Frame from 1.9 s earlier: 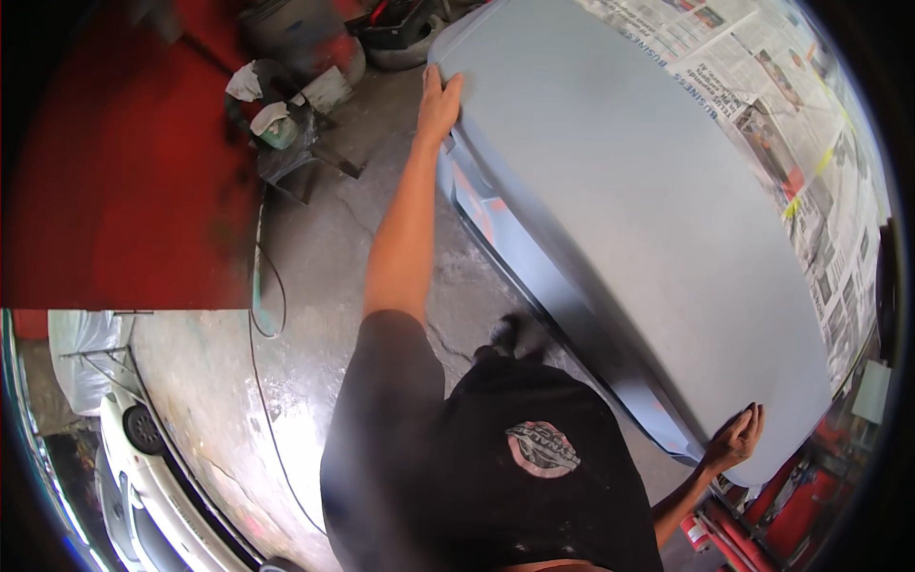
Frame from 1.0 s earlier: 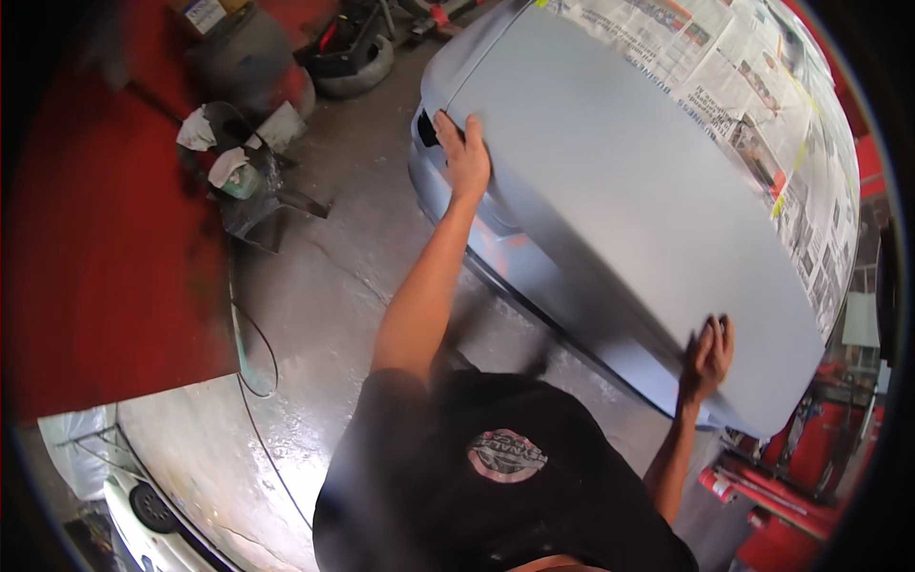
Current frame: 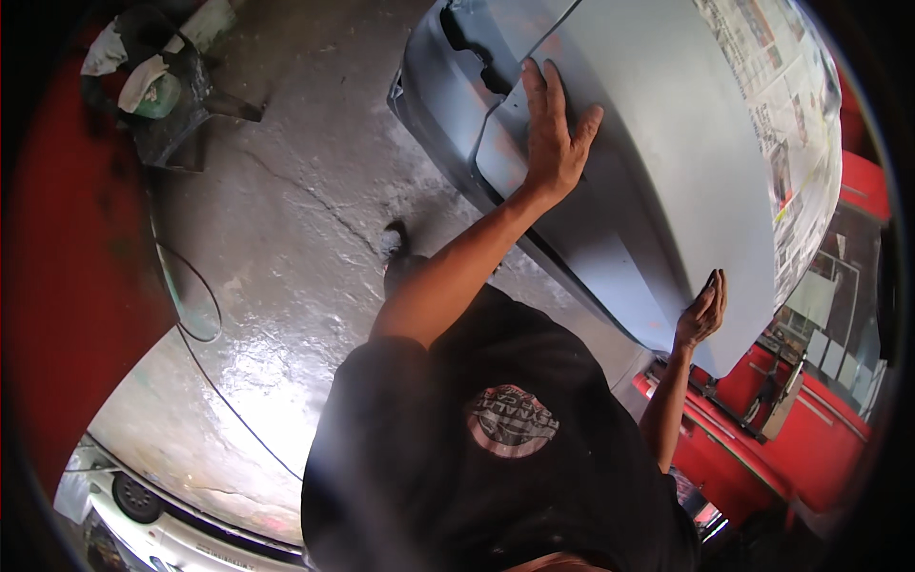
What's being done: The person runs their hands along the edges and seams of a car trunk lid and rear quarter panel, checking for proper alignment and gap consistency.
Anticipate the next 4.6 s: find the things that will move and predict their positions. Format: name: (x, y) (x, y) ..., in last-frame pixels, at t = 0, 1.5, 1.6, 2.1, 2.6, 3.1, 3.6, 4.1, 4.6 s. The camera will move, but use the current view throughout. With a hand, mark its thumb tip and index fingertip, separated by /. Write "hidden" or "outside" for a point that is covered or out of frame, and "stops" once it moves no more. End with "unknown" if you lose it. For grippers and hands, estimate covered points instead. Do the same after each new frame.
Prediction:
grey primed car trunk lid: (655, 179) (652, 200) (651, 199) (661, 193) (666, 184) (670, 183) (669, 176) (665, 158) (694, 219)
left hand: (599, 114)/(544, 64) (527, 117)/(498, 60) (519, 108)/(491, 52) (522, 113)/(502, 60) (578, 71)/(540, 24) (578, 58)/(530, 14) (582, 61)/(544, 13) (629, 86)/(620, 44) outside
right hand: (713, 288)/(717, 271) (707, 288)/(711, 271) (705, 287)/(710, 270) (703, 284)/(709, 268) (704, 284)/(709, 268) (705, 283)/(711, 268) (705, 287)/(710, 271) (703, 287)/(707, 272) (697, 277)/(705, 275)

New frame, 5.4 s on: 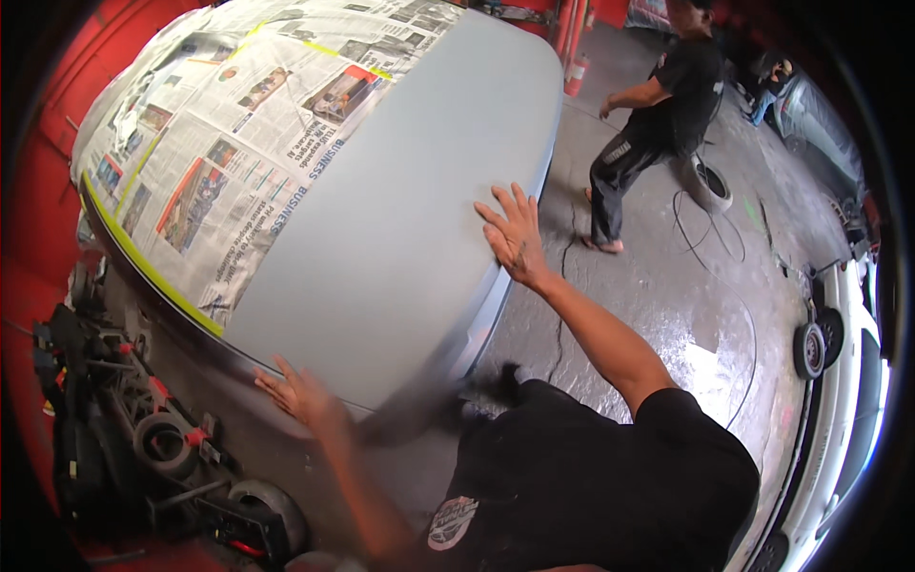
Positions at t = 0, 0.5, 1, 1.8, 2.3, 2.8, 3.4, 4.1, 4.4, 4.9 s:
left hand: (302, 369)/(275, 357) (359, 413)/(322, 396) (382, 421)/(348, 396) (372, 434)/(359, 405) (383, 433)/(379, 406) (384, 432)/(383, 405) (383, 436)/(373, 405) (364, 419)/(347, 387) (370, 436)/(359, 408) (353, 424)/(318, 390)
right hand: (489, 231)/(481, 209) (500, 293)/(493, 268) (587, 475)/(586, 472) (526, 486)/(529, 478) (525, 494)/(529, 486) stops

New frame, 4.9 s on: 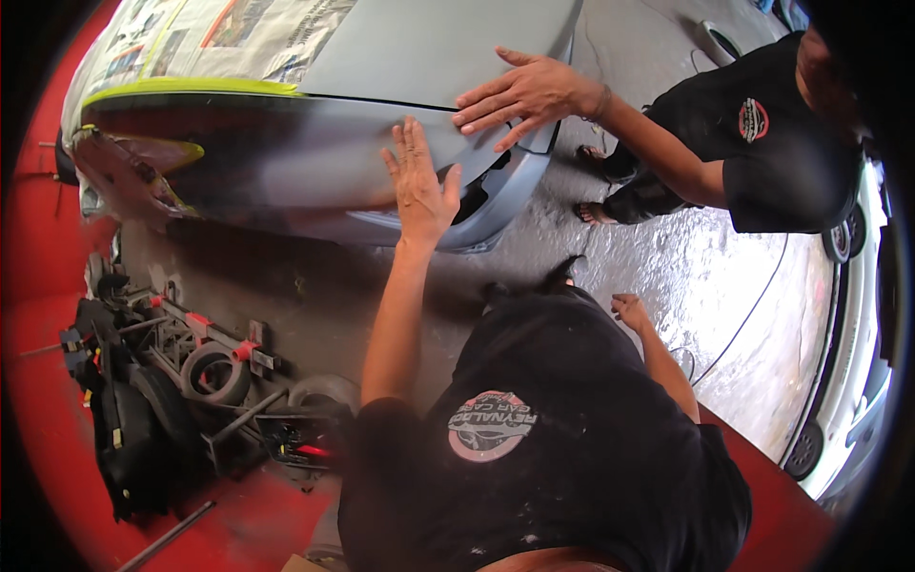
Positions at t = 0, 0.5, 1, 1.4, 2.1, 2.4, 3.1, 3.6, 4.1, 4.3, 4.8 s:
left hand: (458, 168)/(417, 126) (456, 166)/(430, 126) (479, 153)/(450, 115) (481, 146)/(450, 110) (455, 124)/(434, 102) (449, 129)/(430, 105) (450, 135)/(431, 110) (456, 126)/(440, 106) (450, 124)/(438, 101) (454, 127)/(447, 101) (450, 130)/(446, 106)
right hand: (612, 300)/(611, 295) (608, 297)/(607, 292) (606, 307)/(606, 302) (605, 298)/(605, 293) (630, 247)/(627, 249) (640, 242)/(638, 242) (636, 244)/(634, 246) (626, 246)/(623, 242) (617, 279)/(614, 274) (595, 260)/(594, 248) (498, 177)/(535, 124)

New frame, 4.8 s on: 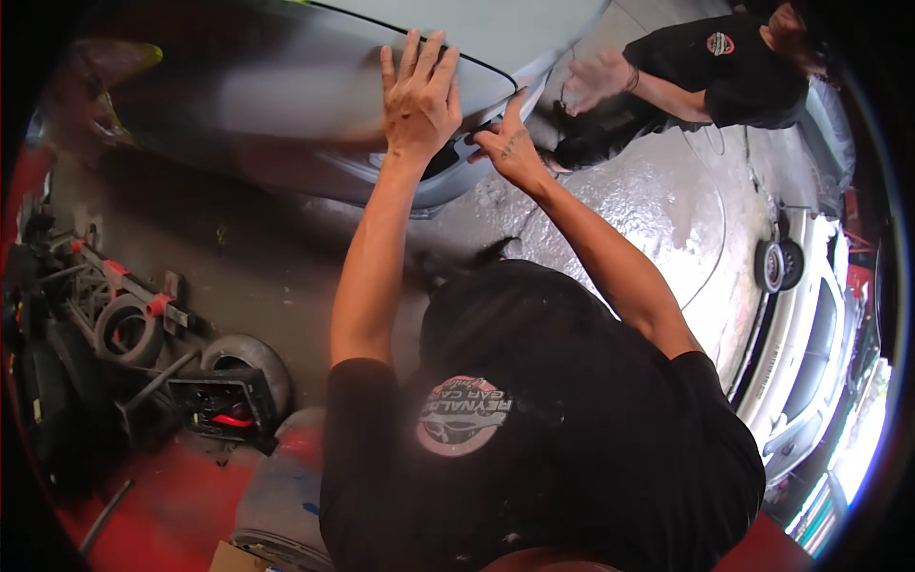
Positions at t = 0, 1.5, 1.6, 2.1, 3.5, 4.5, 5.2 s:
left hand: (452, 78)/(456, 53) (450, 77)/(459, 55) (448, 75)/(457, 54) (452, 84)/(456, 61) (427, 78)/(435, 51) (430, 75)/(434, 53) (419, 73)/(419, 49)
right hand: (482, 139)/(530, 97) (495, 153)/(527, 113) (493, 155)/(526, 110) (493, 149)/(527, 106) (470, 177)/(495, 137) (480, 185)/(476, 157) (551, 255)/(545, 247)

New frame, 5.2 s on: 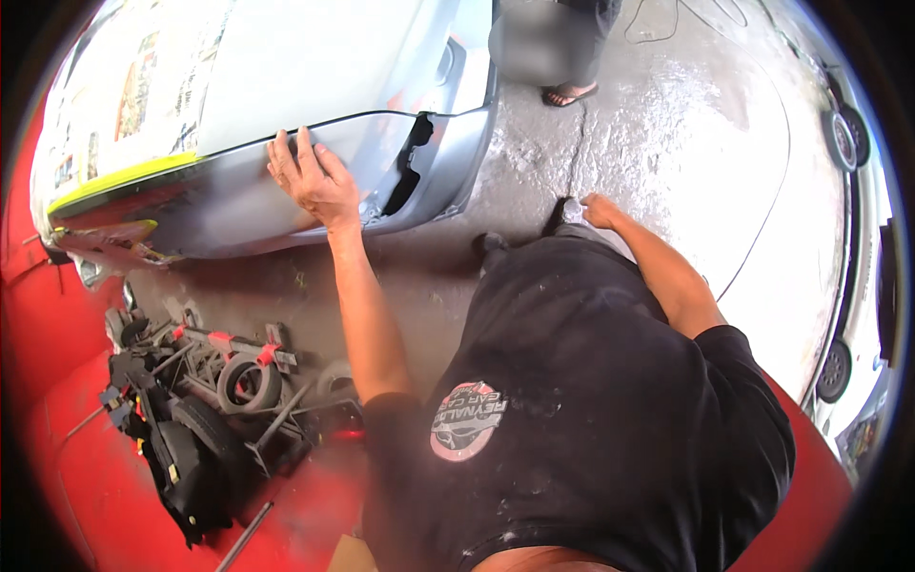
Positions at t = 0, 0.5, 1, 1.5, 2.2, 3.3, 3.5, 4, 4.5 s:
left hand: (320, 145)/(306, 126) (396, 125)/(316, 114) (398, 122)/(317, 113) (404, 113)/(320, 111) (374, 98)/(322, 103) (384, 33)/(357, 12) (380, 47)/(353, 25) (312, 87)/(293, 68) (406, 104)/(371, 76)
right hand: (584, 212)/(579, 203) (611, 198)/(602, 189) (606, 177)/(596, 169) (614, 183)/(606, 178) (583, 170)/(571, 164) (527, 185)/(519, 176) (555, 205)/(548, 198) (584, 212)/(577, 201) (571, 219)/(565, 207)

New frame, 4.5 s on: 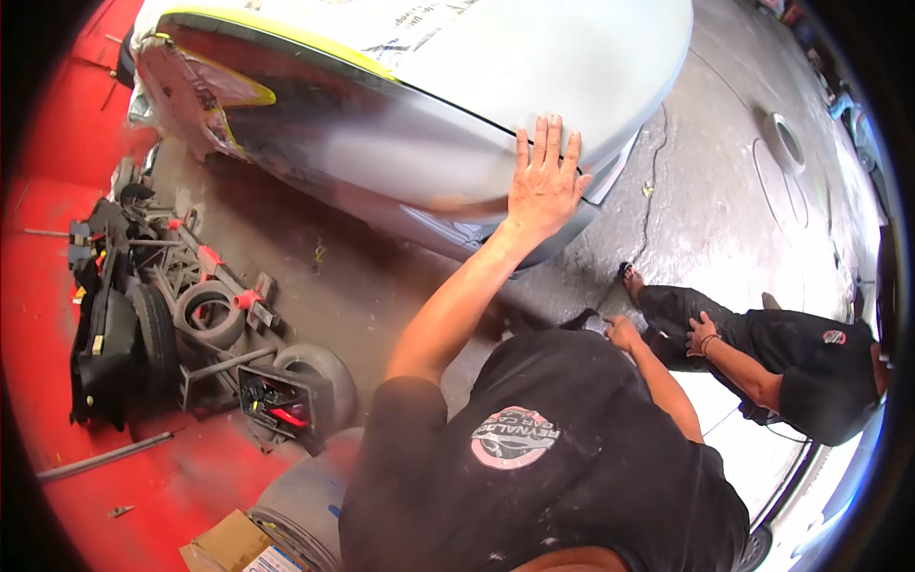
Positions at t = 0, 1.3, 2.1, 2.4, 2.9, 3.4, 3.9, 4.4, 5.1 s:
left hand: (585, 172)/(574, 133) (493, 111)/(465, 86) (671, 48)/(667, 23) (687, 42)/(689, 19) (682, 27)/outside (676, 15)/outside (682, 14)/outside (679, 20)/outside (687, 6)/outside
right hand: (607, 330)/(605, 318) (643, 299)/(639, 294) (693, 249)/(688, 246) (705, 207)/(702, 204) (690, 123)/(686, 124) outside outside outside outside

